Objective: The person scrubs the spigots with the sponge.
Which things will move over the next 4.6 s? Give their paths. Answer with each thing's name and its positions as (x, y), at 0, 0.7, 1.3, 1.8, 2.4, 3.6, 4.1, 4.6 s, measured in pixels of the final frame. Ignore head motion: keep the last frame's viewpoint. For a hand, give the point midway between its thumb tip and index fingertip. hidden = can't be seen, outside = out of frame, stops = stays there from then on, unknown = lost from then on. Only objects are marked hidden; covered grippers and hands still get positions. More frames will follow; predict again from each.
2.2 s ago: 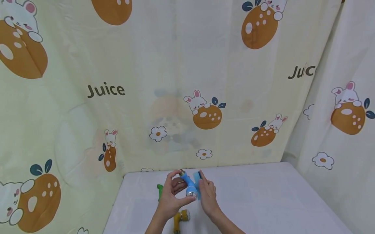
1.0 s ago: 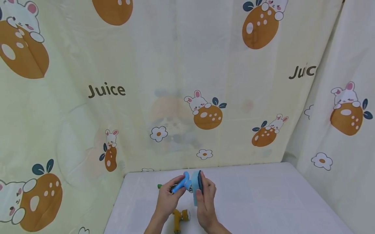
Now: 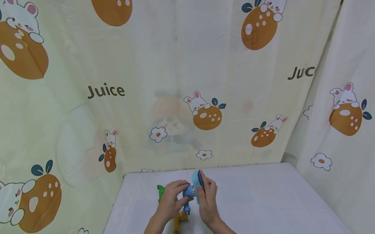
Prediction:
blue spigot: (187, 196) (186, 200) (191, 199) (191, 200) (194, 202) (193, 201) (196, 211) (198, 214)
blue sponge with dark handle: (197, 183) (194, 186) (196, 185) (196, 184) (202, 181) (200, 184) (205, 185) (203, 185)
left hand: (199, 190) (198, 187) (201, 191) (202, 192) (205, 198) (203, 196) (205, 208) (205, 211)
right hand: (205, 176) (201, 181) (207, 177) (206, 177) (211, 173) (208, 179) stops

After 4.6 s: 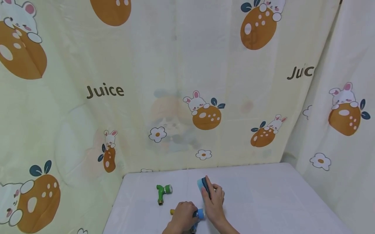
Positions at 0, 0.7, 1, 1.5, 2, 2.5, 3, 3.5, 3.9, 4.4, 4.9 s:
green spigot: (162, 191) (162, 191) (161, 189) (170, 193) (186, 187) (188, 187) (191, 194) (195, 197) (198, 198) (196, 197) (184, 185)
blue sponge with dark handle: (203, 185) (202, 185) (202, 186) (203, 186) (197, 186) (195, 187) (194, 186) (195, 184) (198, 183) (201, 182) (198, 187)
left hand: (205, 212) (186, 188) (181, 190) (180, 188) (194, 182) (195, 183) (200, 185) (204, 188) (206, 190) (203, 189) (191, 182)
right hand: (211, 179) (210, 179) (209, 180) (209, 180) (205, 180) (203, 180) (203, 180) (205, 177) (206, 176) (210, 175) (206, 181)

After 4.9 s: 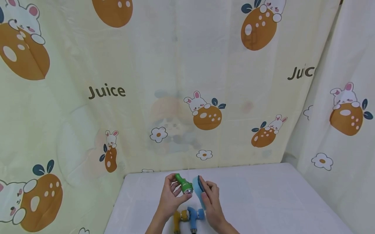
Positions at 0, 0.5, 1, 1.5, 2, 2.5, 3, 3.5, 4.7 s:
green spigot: (185, 185) (190, 189) (193, 190) (197, 193) (197, 195) (199, 198) (203, 205) (187, 186) (194, 191)
left hand: (191, 182) (198, 184) (201, 184) (204, 187) (204, 188) (206, 193) (209, 198) (193, 182) (201, 185)
right hand: (207, 181) (205, 181) (206, 179) (207, 177) (208, 177) (208, 174) (210, 173) (209, 177) (207, 177)

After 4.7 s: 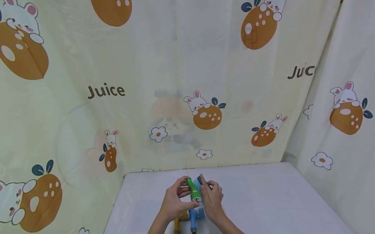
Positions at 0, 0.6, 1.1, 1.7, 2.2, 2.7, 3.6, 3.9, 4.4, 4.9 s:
green spigot: (194, 190) (184, 182) (183, 183) (179, 187) (179, 188) (180, 189) (184, 191) (186, 193) (191, 195) (186, 187)
blue sponge with dark handle: (199, 184) (201, 185) (194, 188) (191, 189) (192, 189) (193, 188) (198, 183) (202, 181) (198, 180) (196, 185)
left hand: (201, 185) (189, 176) (193, 178) (190, 183) (189, 184) (190, 184) (193, 188) (195, 190) (199, 188) (192, 181)
right hand: (207, 177) (210, 180) (199, 186) (194, 189) (194, 189) (194, 189) (199, 183) (202, 179) (206, 174) (204, 180)

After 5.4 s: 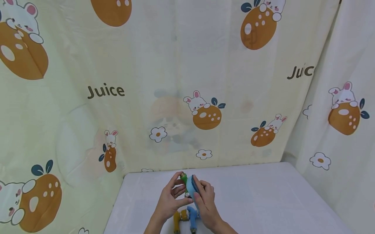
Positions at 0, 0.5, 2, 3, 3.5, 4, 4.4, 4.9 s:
green spigot: (185, 181) (191, 195) (193, 191) (185, 181) (187, 181) (190, 185) (190, 193) (192, 195)
blue sponge with dark handle: (192, 187) (194, 185) (198, 183) (200, 186) (199, 186) (201, 183) (199, 182) (198, 181)
left hand: (194, 181) (198, 185) (200, 186) (190, 179) (192, 178) (196, 181) (203, 191) (204, 191)
right hand: (200, 181) (201, 178) (204, 176) (208, 180) (208, 181) (209, 178) (209, 177) (206, 176)

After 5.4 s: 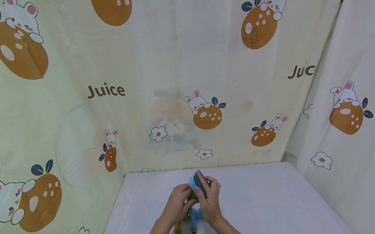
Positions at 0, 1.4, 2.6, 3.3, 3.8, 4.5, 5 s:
green spigot: (192, 196) (190, 192) (192, 190) (190, 188) (194, 193) (193, 191) (186, 188)
left hand: (204, 194) (199, 180) (201, 180) (198, 178) (203, 182) (201, 181) (191, 177)
right hand: (203, 177) (207, 177) (205, 174) (211, 174) (207, 174) (209, 174) (205, 179)

